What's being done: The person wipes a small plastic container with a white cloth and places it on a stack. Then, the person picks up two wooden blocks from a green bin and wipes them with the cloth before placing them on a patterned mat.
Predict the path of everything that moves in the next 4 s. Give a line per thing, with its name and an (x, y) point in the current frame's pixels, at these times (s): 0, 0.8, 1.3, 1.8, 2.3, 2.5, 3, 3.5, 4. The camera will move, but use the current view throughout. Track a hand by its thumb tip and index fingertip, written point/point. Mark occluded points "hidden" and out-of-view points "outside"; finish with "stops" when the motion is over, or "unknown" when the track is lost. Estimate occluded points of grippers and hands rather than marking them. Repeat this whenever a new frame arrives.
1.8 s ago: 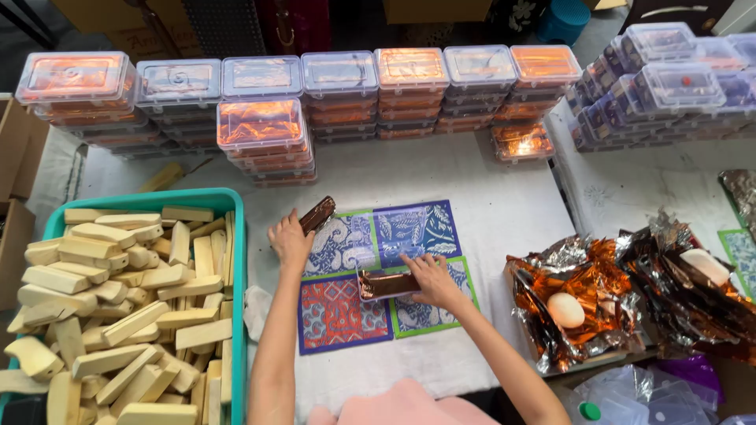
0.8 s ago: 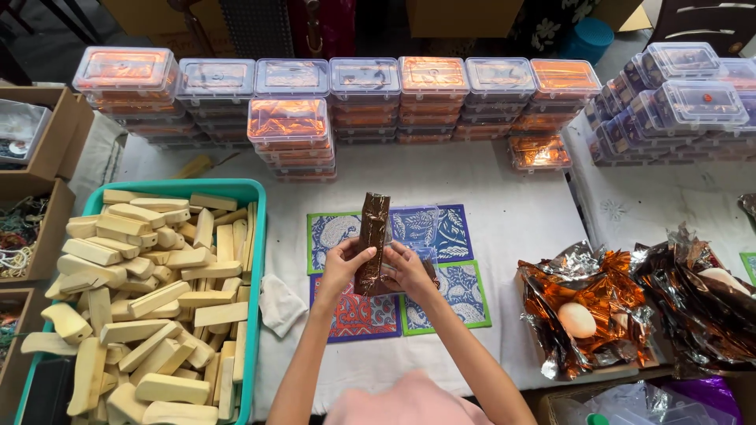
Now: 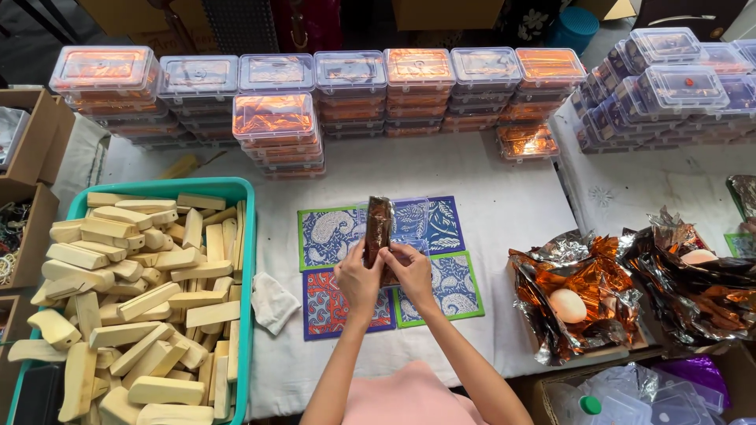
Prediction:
clear plastic container with hinged lid: (392, 279) (397, 261) (395, 267) (390, 267) (390, 265) (391, 265) (395, 265) stops
brown foil-wrapped block: (378, 234) (417, 231) (400, 252) (386, 263) (390, 258) (390, 259) (391, 259) stops
left hand: (385, 249)/(367, 236) (393, 268)/(383, 243) (378, 273)/(369, 256) (363, 274)/(363, 247) (385, 266)/(378, 249) (383, 268)/(379, 253) (383, 264)/(379, 254) (380, 262)/(379, 255) (352, 258)/(351, 253)
right hand: (384, 252)/(390, 246) (421, 238)/(421, 230) (415, 265)/(412, 246) (402, 275)/(398, 257) (400, 267)/(395, 250) (399, 267)/(395, 250) (402, 263)/(398, 250) (410, 257)/(410, 252) (431, 241)/(425, 226)

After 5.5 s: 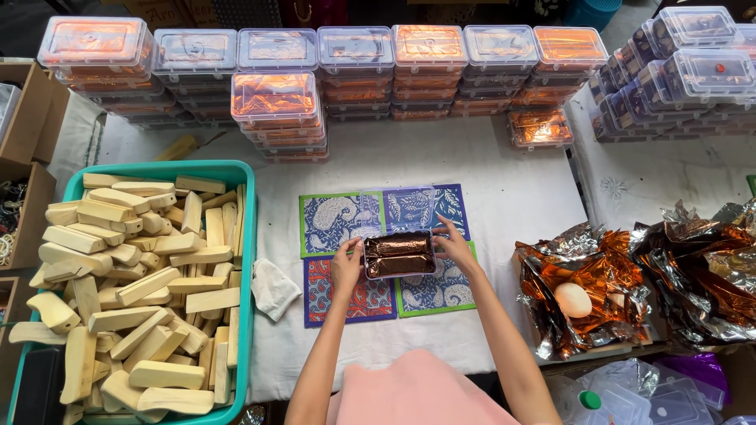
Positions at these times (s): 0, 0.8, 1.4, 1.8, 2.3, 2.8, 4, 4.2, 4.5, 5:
clear plastic container with hinged lid: (399, 254) (398, 256) (396, 258) (394, 257) (395, 252) (398, 261) (398, 275) (398, 275) (398, 275) hidden
white cloth: (274, 288) (274, 288) (274, 288) (274, 288) (274, 288) (274, 288) (411, 285) (410, 283) (405, 250) (407, 250)
left hand: (360, 242)/(360, 239) (372, 254)/(361, 240) (382, 271)/(376, 244) (388, 288)/(382, 247) (388, 291)/(385, 249) (388, 295)/(380, 248) (388, 277)/(385, 259) (394, 283)/(388, 256) (395, 259)/(374, 232) (395, 269)/(378, 231)
right hand: (435, 238)/(437, 215) (427, 243)/(429, 226) (417, 268)/(419, 242) (412, 287)/(419, 241) (412, 287)/(418, 241) (414, 286)/(418, 242) (428, 266)/(433, 248) (424, 282)/(437, 248) (430, 249)/(447, 227) (424, 265)/(443, 237)

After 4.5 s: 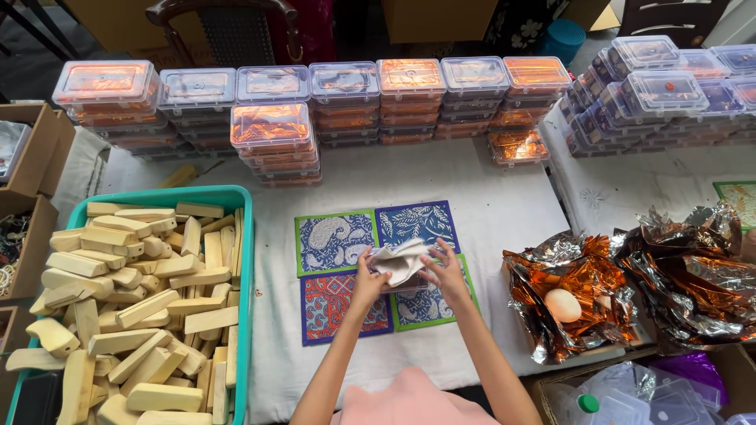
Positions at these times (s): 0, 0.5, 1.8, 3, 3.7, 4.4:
clear plastic container with hinged lid: (402, 281) hidden (375, 258) (395, 260) (398, 261) (382, 265)
left hand: (390, 271)/(369, 247) (391, 280)/(372, 246) (381, 300)/(357, 270) (370, 298)/(357, 270) stops
right hand: (423, 259)/(438, 238) (419, 276)/(435, 248) (392, 275)/(393, 246) (363, 274)/(366, 247) (365, 274)/(367, 247) (378, 260)/(388, 234)

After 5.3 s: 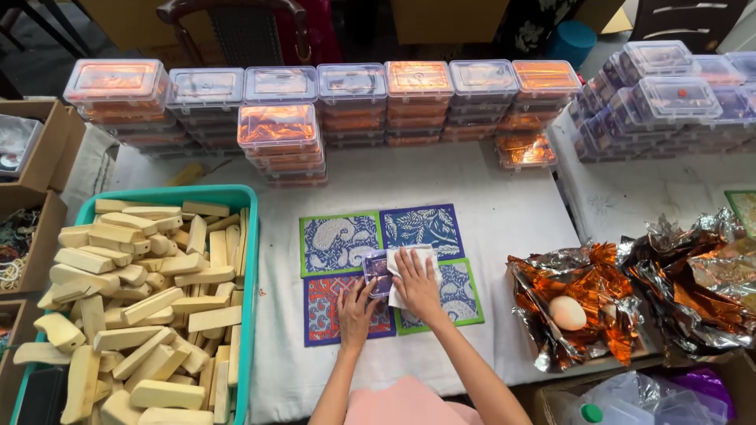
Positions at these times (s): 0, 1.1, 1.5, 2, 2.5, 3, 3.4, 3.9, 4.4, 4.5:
clear plastic container with hinged lid: (387, 270) (395, 271) (405, 276) (396, 278) (409, 274) (393, 278) (406, 274) (404, 264) stops
white cloth: (413, 272) (423, 269) (406, 286) (420, 259) (393, 274) (424, 273) (392, 287) (374, 295) (402, 286) (409, 288)
left hand: (377, 299)/(372, 279) (383, 280)/(364, 270) (384, 283)/(368, 269) (381, 285)/(367, 272) (375, 289)/(371, 277) (376, 288)/(371, 274) (373, 288)/(372, 281) (348, 299)/(362, 300) (372, 292)/(374, 269) (380, 294)/(391, 276)
right hand: (394, 278)/(398, 253) (424, 262)/(428, 244) (394, 293)/(393, 272) (405, 260)/(409, 237) (375, 285)/(372, 260) (406, 275)/(416, 252) (383, 293)/(372, 271) (393, 272)/(367, 273) (419, 274)/(414, 269) (429, 272)/(423, 271)

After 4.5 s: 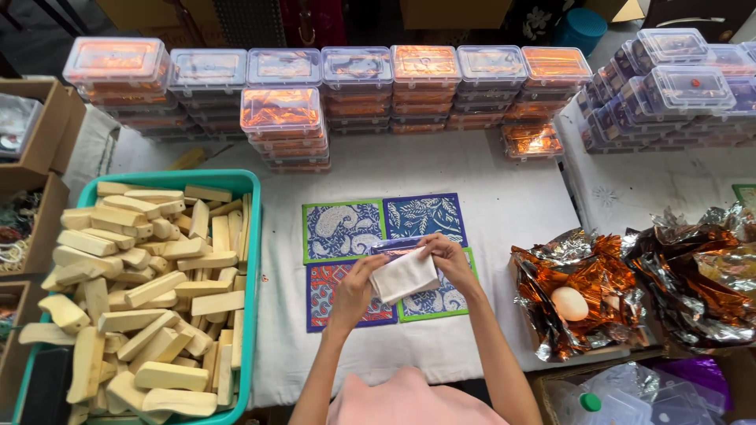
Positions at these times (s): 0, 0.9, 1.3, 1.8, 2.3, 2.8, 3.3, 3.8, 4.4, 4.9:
clear plastic container with hinged lid: (398, 248) (399, 261) (400, 260) (421, 248) (462, 216) (526, 148) (524, 135) (523, 127) stops
white cloth: (404, 275) (294, 302) (286, 291) stops
left hand: (375, 281)/(386, 263) (299, 314)/(269, 301) (376, 288)/(361, 273) (388, 270)/(373, 264) (420, 249)/(403, 250) (458, 234)/(446, 217) (450, 236)/(440, 221) (449, 242)/(440, 226) stops
right hand: (424, 259)/(418, 259) (430, 260)/(437, 248) (428, 266)/(431, 258) (454, 261)/(456, 252) (472, 236)/(467, 237) (536, 172)/(524, 176) (535, 151)/(527, 155) (534, 141)/(528, 143) (536, 138)/(540, 136) (517, 144)/(520, 143)

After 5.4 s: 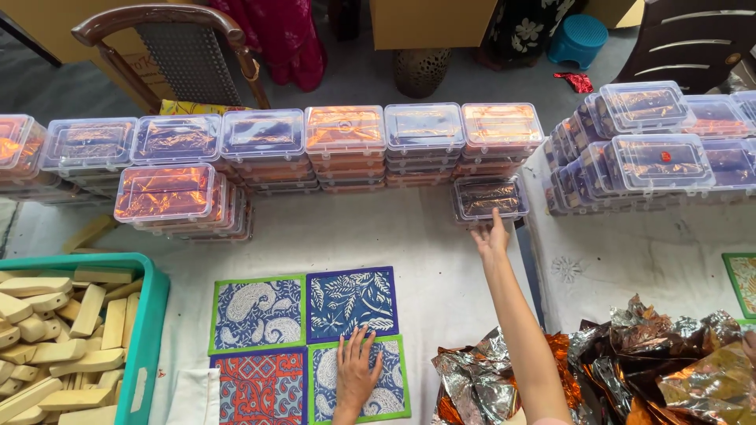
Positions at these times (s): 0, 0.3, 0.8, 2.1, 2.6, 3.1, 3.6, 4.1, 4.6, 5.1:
white cloth: (195, 398) (195, 398) (195, 398) (242, 382) (331, 373) (328, 377) (329, 372) (330, 355) (322, 349) (365, 310)
left hand: (381, 354)/(372, 332) (381, 353)/(373, 331) (383, 353)/(375, 331) (230, 403)/(218, 381) (291, 393)/(293, 363) (293, 373)/(311, 373) (308, 394)/(301, 383) (295, 362)/(297, 353) (270, 368)/(257, 339) outside/(274, 403)
right hand: (491, 210)/(492, 212) (488, 204)/(484, 203) (479, 220)/(459, 223) (363, 376)/(354, 370) (351, 378)/(324, 364) (333, 364)/(301, 359) (333, 362)/(290, 353) (328, 355)/(294, 347) (357, 348)/(311, 342) (337, 332)/(339, 320)

